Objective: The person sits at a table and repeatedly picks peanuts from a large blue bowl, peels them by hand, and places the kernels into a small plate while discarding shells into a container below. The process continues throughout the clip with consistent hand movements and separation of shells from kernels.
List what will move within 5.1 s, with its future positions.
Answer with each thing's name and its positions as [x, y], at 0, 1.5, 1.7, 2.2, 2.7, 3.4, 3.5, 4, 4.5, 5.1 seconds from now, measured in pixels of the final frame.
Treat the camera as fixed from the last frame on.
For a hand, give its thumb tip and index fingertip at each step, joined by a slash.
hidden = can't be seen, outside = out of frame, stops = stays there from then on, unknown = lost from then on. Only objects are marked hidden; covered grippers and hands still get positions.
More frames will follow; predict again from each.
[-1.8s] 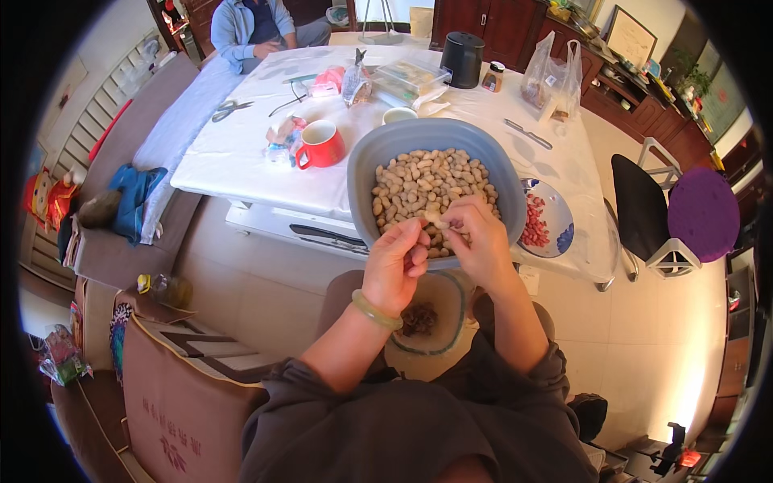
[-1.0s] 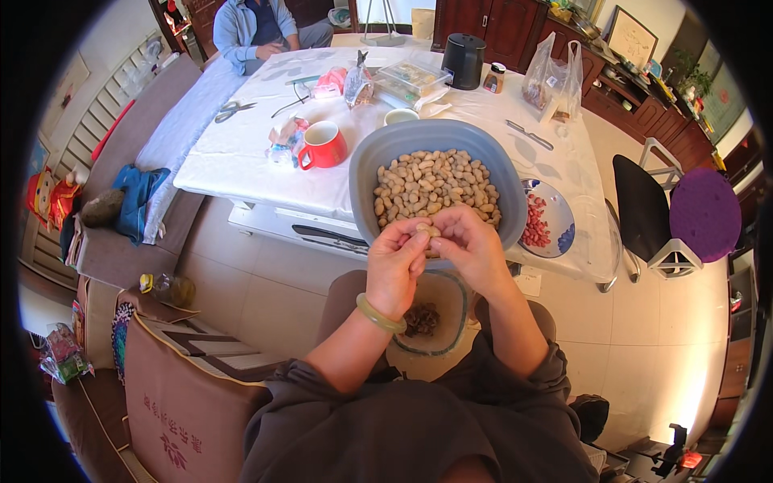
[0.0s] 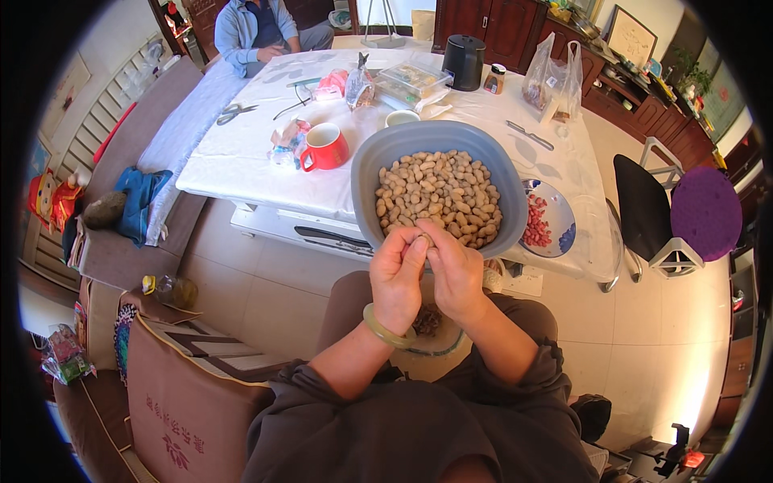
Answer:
peanut in shell: [425, 239] [432, 233] [434, 232] [432, 226] [428, 229] [435, 231] [436, 231] [458, 234] [447, 294] hidden
handful of red peanut kernels: hidden hidden [431, 257] [420, 257] [415, 255] [421, 260] [422, 261] [425, 261] [420, 242] [521, 209]
left hand: [420, 239]/[427, 238] [422, 234]/[441, 225] [421, 234]/[439, 223] [411, 227]/[435, 213] [407, 226]/[431, 219] [415, 227]/[433, 236] [415, 227]/[432, 238] [416, 227]/[440, 237] [400, 210]/[432, 214] [518, 176]/[538, 191]
right hand: [427, 249]/[425, 221] [439, 238]/[435, 234] [440, 238]/[436, 237] [441, 233]/[434, 229] [440, 237]/[435, 229] [441, 239]/[443, 232] [440, 239]/[445, 232] [457, 241]/[465, 234] [458, 301]/[458, 287] [565, 221]/[558, 220]

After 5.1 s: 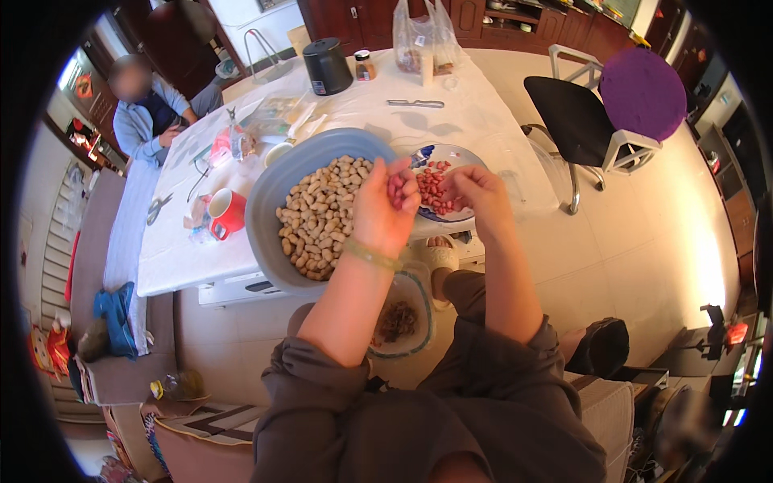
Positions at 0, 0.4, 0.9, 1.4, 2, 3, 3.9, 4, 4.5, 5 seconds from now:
handful of red peanut kernels: [396, 191] [436, 170] [440, 177] [440, 177] hidden hidden hidden hidden hidden hidden
left hand: [379, 160]/[408, 163] [416, 141]/[434, 149] [406, 141]/[424, 153] [405, 147]/[424, 153] [338, 198]/[349, 187] [371, 219]/[372, 211] [350, 237]/[346, 234] [348, 239]/[344, 235] [346, 245]/[340, 248] [344, 241]/[341, 229]
right hand: [456, 177]/[449, 179] [500, 163]/[492, 161] [495, 160]/[487, 160] [489, 163]/[479, 161] [438, 171]/[433, 171] [383, 200]/[383, 194] [352, 226]/[354, 226] [352, 228]/[353, 228] [348, 233]/[348, 235] [349, 226]/[348, 227]

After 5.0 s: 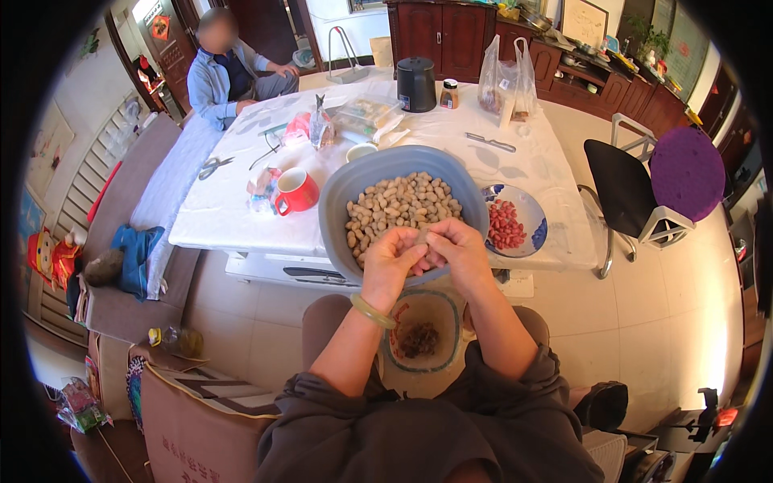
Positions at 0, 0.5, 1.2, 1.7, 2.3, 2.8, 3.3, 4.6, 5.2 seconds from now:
left hand: [423, 246]/[422, 235] [414, 241]/[425, 228] [407, 240]/[421, 238] [403, 235]/[418, 233] [400, 233]/[416, 232] [400, 235]/[416, 229] [416, 243]/[425, 241] [382, 231]/[396, 232] [397, 237]/[404, 234]
right hand: [431, 235]/[430, 235] [425, 242]/[428, 241] [418, 244]/[421, 243] [422, 237]/[421, 238] [428, 240]/[425, 237] [427, 242]/[422, 238] [423, 253]/[428, 244] [439, 243]/[439, 239] [422, 243]/[421, 226]

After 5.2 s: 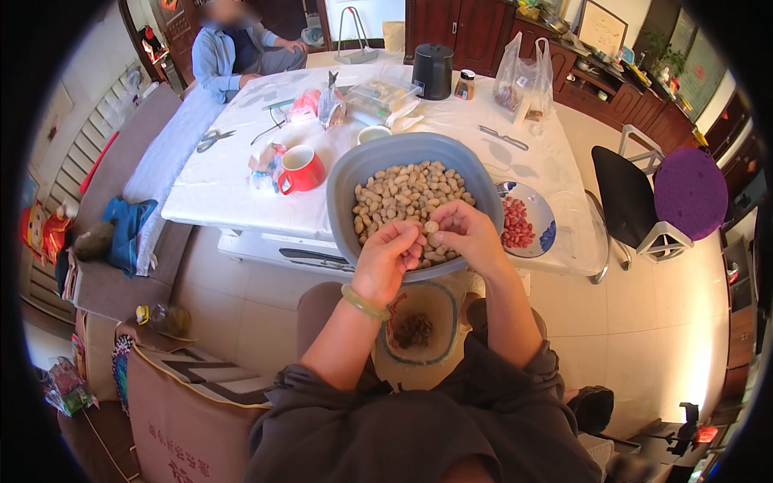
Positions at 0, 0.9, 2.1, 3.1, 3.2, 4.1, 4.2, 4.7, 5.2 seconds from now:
left hand: [412, 228]/[419, 226] [420, 233]/[428, 228] [418, 232]/[431, 244] [426, 239]/[432, 222] [422, 233]/[437, 222] [410, 231]/[425, 228] [410, 230]/[422, 232] [410, 228]/[423, 240] [411, 229]/[422, 240]
right hand: [436, 236]/[436, 219] [438, 241]/[438, 229] [434, 245]/[435, 235] [430, 241]/[428, 235] [429, 241]/[428, 237] [434, 238]/[426, 232] stops

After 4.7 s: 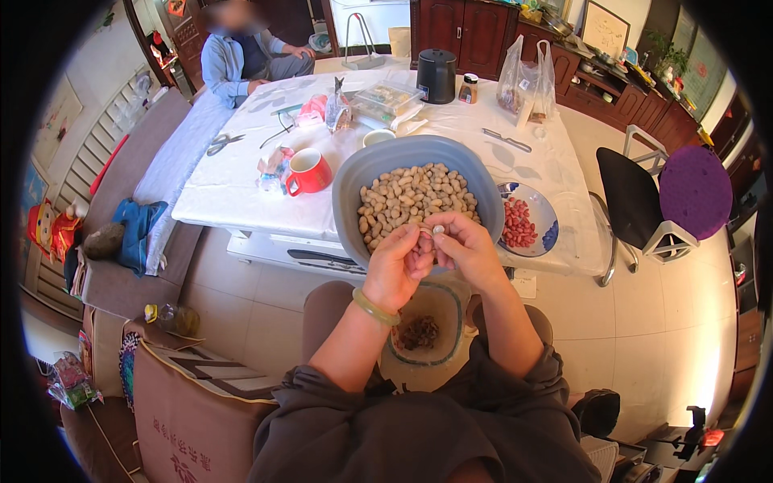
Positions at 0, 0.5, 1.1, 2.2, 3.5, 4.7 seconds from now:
small bunch of red peanut kernels: [418, 254] [417, 257] [414, 251] [377, 239] [388, 248] [369, 243]
left hand: [411, 225]/[424, 237] [413, 227]/[423, 237] [400, 221]/[425, 229] [361, 215]/[384, 218] [385, 229]/[392, 222] [366, 222]/[374, 219]
right hand: [437, 235]/[428, 225] [436, 239]/[425, 226] [441, 240]/[432, 231] [438, 300]/[428, 287] [435, 273]/[431, 262] [432, 206]/[423, 198]

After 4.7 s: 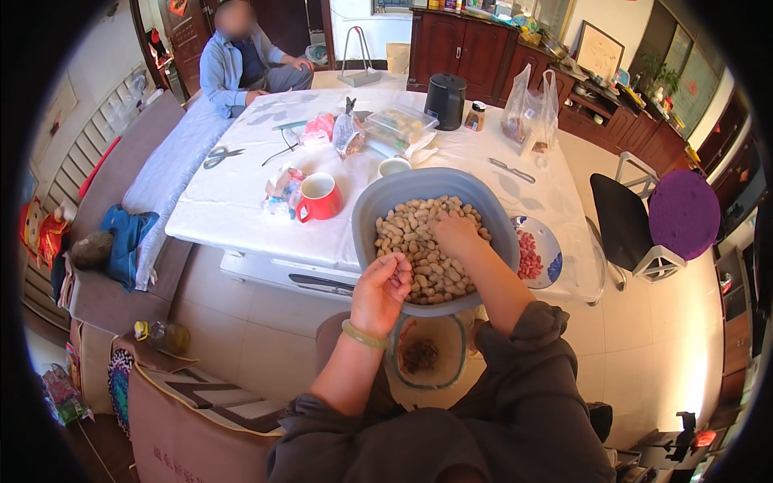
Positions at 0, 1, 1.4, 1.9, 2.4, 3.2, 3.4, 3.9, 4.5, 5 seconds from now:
peanut in shell: hidden [457, 268] [464, 277] [461, 282] [459, 286] stops
left hand: [391, 258]/[400, 256] [437, 274]/[442, 270] [460, 285]/[460, 282] [457, 289]/[456, 288] [456, 291]/[455, 292] [453, 283]/[454, 285] [453, 285]/[452, 292] [450, 284]/[452, 291] [449, 280]/[452, 285] [442, 278]/[450, 284]
right hand: [445, 238]/[435, 229] [460, 268]/[462, 253] [470, 276]/[466, 267] [467, 283]/[466, 279] [465, 285]/[465, 285] [460, 285]/[462, 286] [457, 289]/[461, 290] [463, 287]/[466, 289] [468, 280]/[464, 277] [461, 289]/[458, 281]

